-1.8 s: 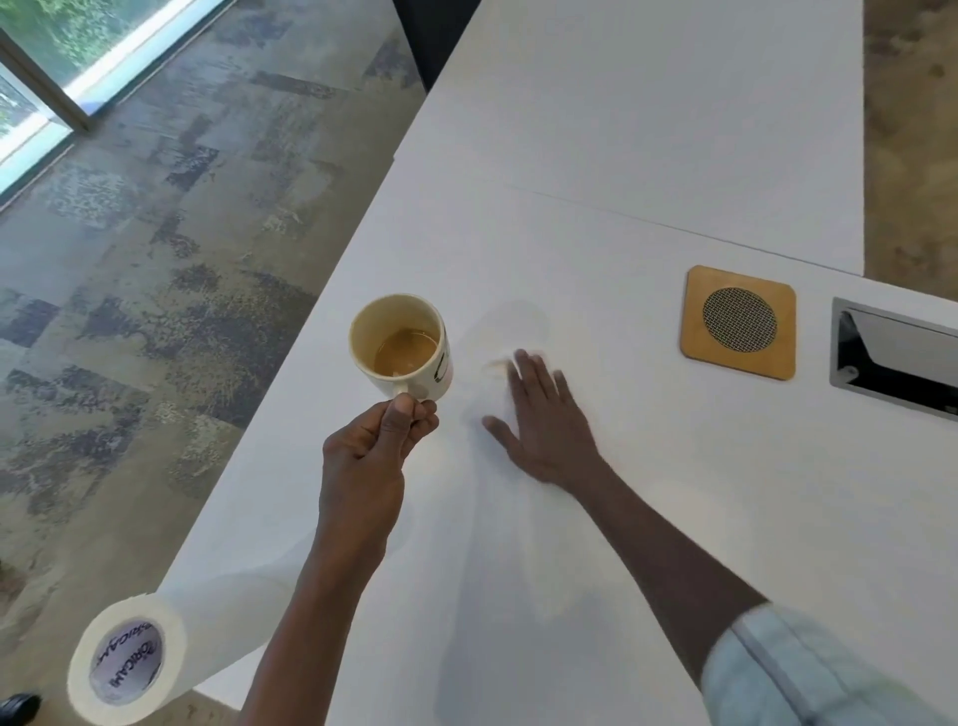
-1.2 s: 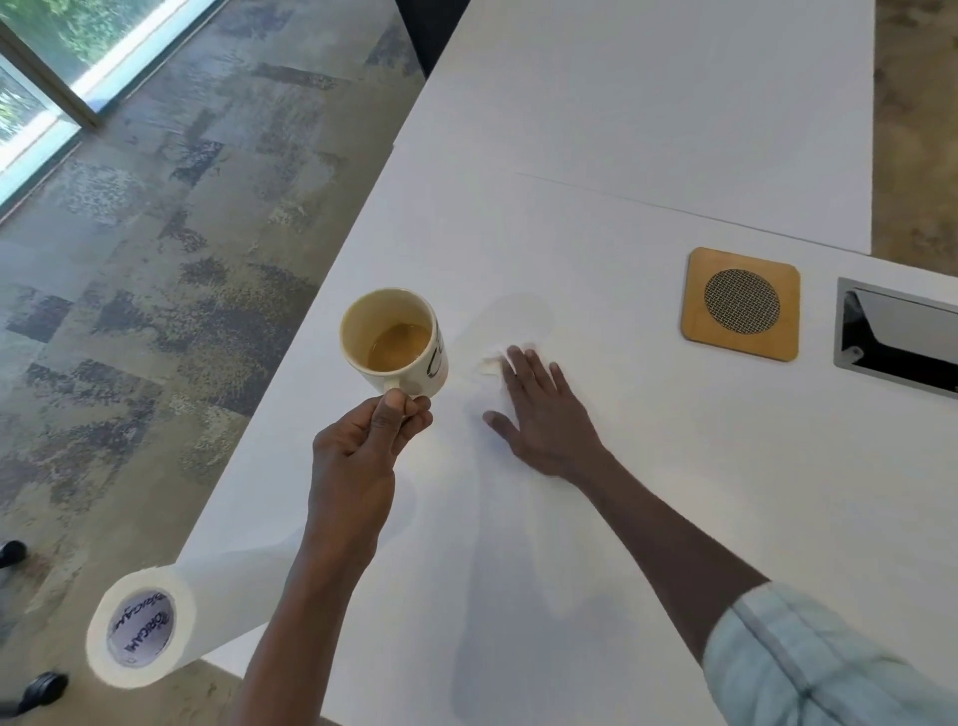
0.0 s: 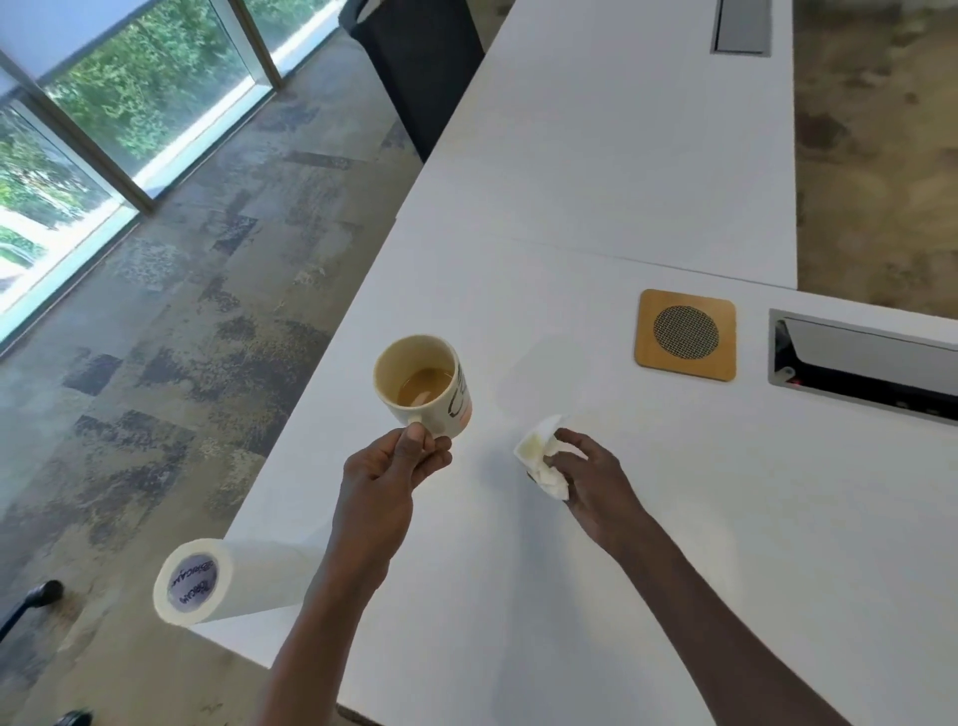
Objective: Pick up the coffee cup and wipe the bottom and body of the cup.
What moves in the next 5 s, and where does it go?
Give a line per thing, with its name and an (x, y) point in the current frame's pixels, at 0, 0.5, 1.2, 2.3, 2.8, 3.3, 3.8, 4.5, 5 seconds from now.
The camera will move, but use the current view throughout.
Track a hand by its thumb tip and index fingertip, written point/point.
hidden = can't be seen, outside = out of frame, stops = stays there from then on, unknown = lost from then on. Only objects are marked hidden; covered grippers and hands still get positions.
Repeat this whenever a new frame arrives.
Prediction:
cream coffee mug with lettering: (424, 386) (491, 375) (514, 351) (493, 352) (486, 353) (464, 343) (461, 339) (440, 358) (434, 354)
stained white paper towel: (540, 457) (537, 412) (555, 391) (497, 446) (518, 428) (518, 394) (522, 363) (500, 362) (495, 368)
left hand: (412, 424)/(442, 430) (464, 413)/(495, 428) (480, 384)/(526, 408) (463, 383)/(497, 406) (459, 387)/(490, 424) (438, 374)/(472, 389) (429, 369)/(451, 421) (404, 388)/(420, 443) (396, 381)/(412, 441)
right hand: (549, 465)/(543, 438) (532, 427)/(535, 378) (512, 394)/(512, 376) (490, 434)/(475, 410) (507, 417)/(490, 372) (511, 407)/(496, 375) (506, 369)/(500, 348) (469, 369)/(465, 344) (458, 369)/(445, 346)

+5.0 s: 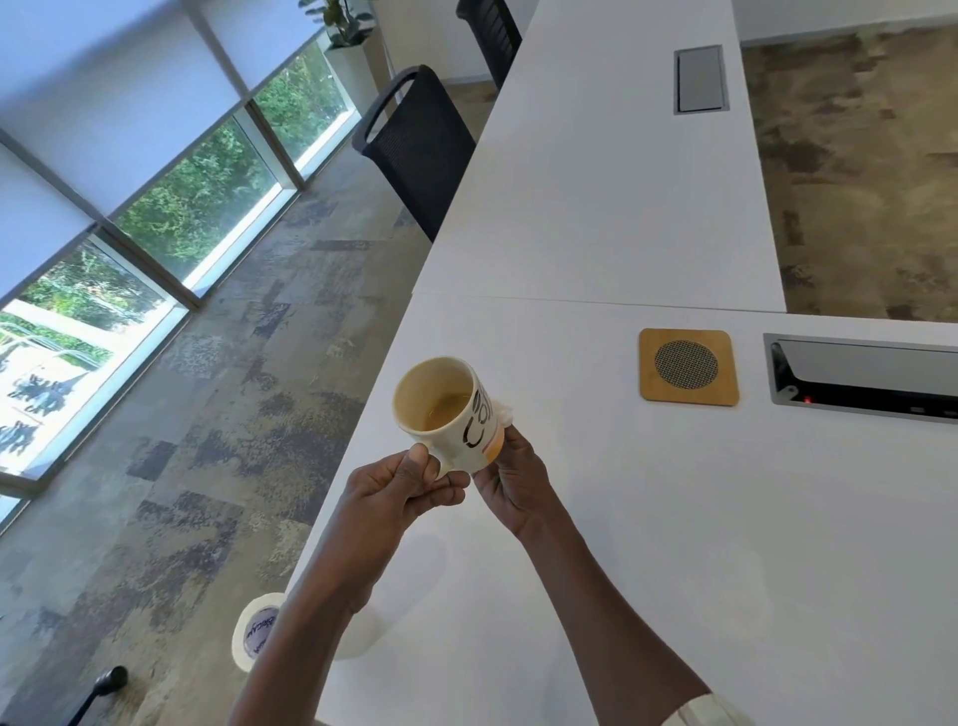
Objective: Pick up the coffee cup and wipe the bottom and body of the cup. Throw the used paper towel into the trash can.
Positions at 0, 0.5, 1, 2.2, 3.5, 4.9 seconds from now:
cream coffee mug with lettering: (448, 413) (436, 408) (429, 413) (428, 415) (454, 451) (455, 455)
stained white paper towel: (504, 418) (473, 455) (442, 493) hidden (601, 504) (567, 490)
left hand: (420, 438)/(436, 486) (407, 438)/(447, 464) (403, 441)/(432, 463) (403, 446)/(435, 474) (450, 477)/(469, 491) (562, 504)/(570, 489)
right hand: (472, 422)/(461, 403) (430, 441)/(414, 417) (452, 478)/(432, 466) (438, 449)/(426, 428) (613, 515)/(596, 493) (576, 499)/(569, 489)

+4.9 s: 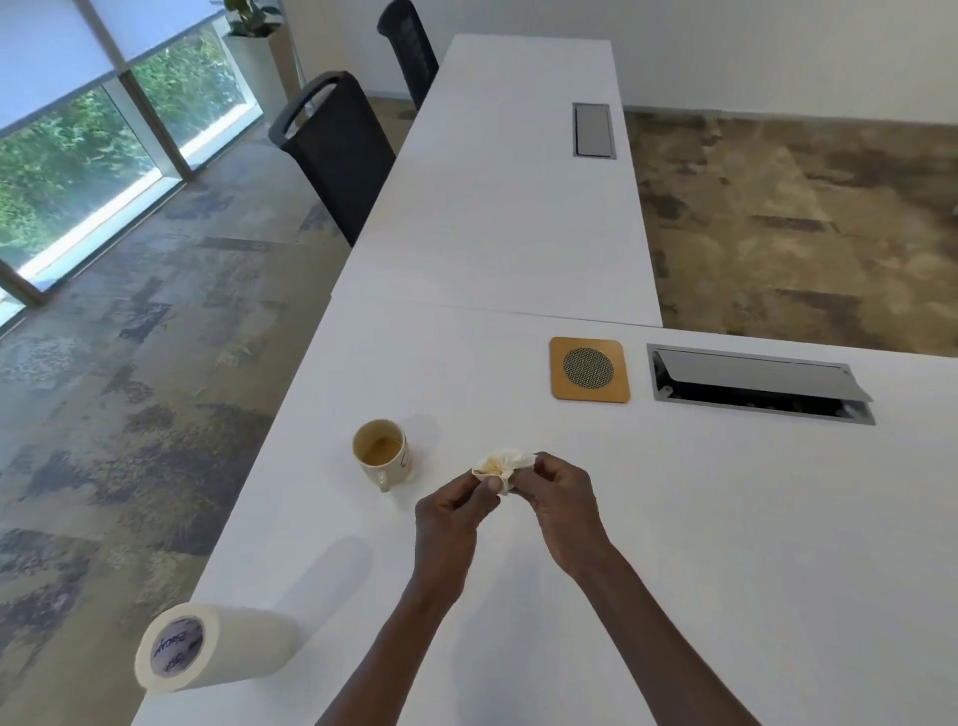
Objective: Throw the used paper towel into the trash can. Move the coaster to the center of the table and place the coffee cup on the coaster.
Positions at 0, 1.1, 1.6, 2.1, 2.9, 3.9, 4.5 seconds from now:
stained white paper towel: (501, 469) (497, 512) (470, 658) outside hidden hidden hidden
left hand: (497, 482)/(504, 468) (498, 504)/(498, 502) (399, 669)/(383, 655) outside outside outside (460, 679)/(414, 592)
right hand: (509, 476)/(502, 469) (509, 520)/(499, 500) (465, 665)/(460, 649) outside outside outside (623, 660)/(649, 605)

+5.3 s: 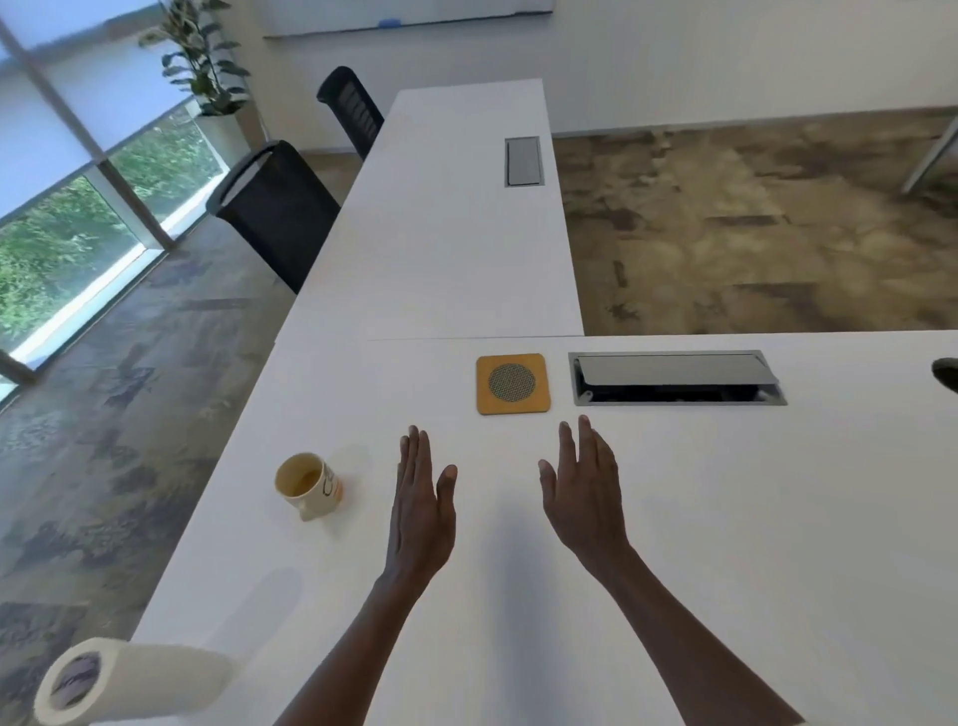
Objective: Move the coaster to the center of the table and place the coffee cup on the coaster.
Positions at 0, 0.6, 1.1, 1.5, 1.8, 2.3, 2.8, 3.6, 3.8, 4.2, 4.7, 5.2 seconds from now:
cream coffee mug with lettering: (308, 485) (308, 485) (308, 485) (308, 485) (308, 485) (308, 485) (308, 485) (308, 485) (308, 485) (308, 485) (309, 481) (350, 474)
square wooden coaster with mesh center: (512, 383) (512, 383) (512, 383) (511, 384) (513, 396) (509, 454) (507, 510) (502, 526) stops
left hand: (449, 467)/(419, 430) (459, 396)/(445, 384) (469, 384)/(475, 394) (471, 380)/(483, 396) (470, 389)/(484, 405) (456, 452)/(464, 462) (453, 510)/(462, 523) (478, 530)/(472, 548) (411, 526)/(407, 523) (302, 511)/(289, 520) (303, 505)/(324, 507) (342, 503)/(362, 515)
right hand: (551, 465)/(572, 433) (539, 409)/(550, 392) (545, 403)/(553, 397) (544, 403)/(547, 395) (542, 419)/(554, 405) (546, 482)/(549, 465) (547, 545)/(552, 521) (541, 560)/(544, 554) (538, 547)/(546, 536) (497, 499)/(502, 473) (474, 487)/(470, 464) (474, 473)/(460, 465)

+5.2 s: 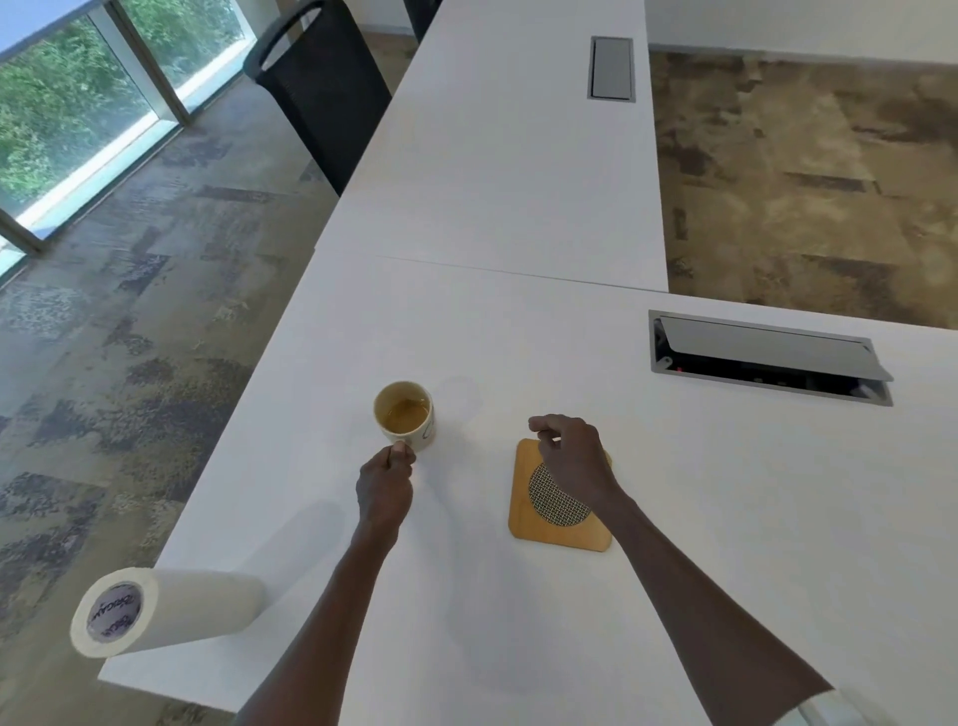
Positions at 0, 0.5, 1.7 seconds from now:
cream coffee mug with lettering: (406, 416) (543, 446) (572, 478)
left hand: (395, 447)/(417, 462) (525, 477)/(544, 499) (565, 506)/(591, 526)
right hand: (549, 437)/(531, 424) (596, 468)/(565, 448) (623, 500)/(584, 478)

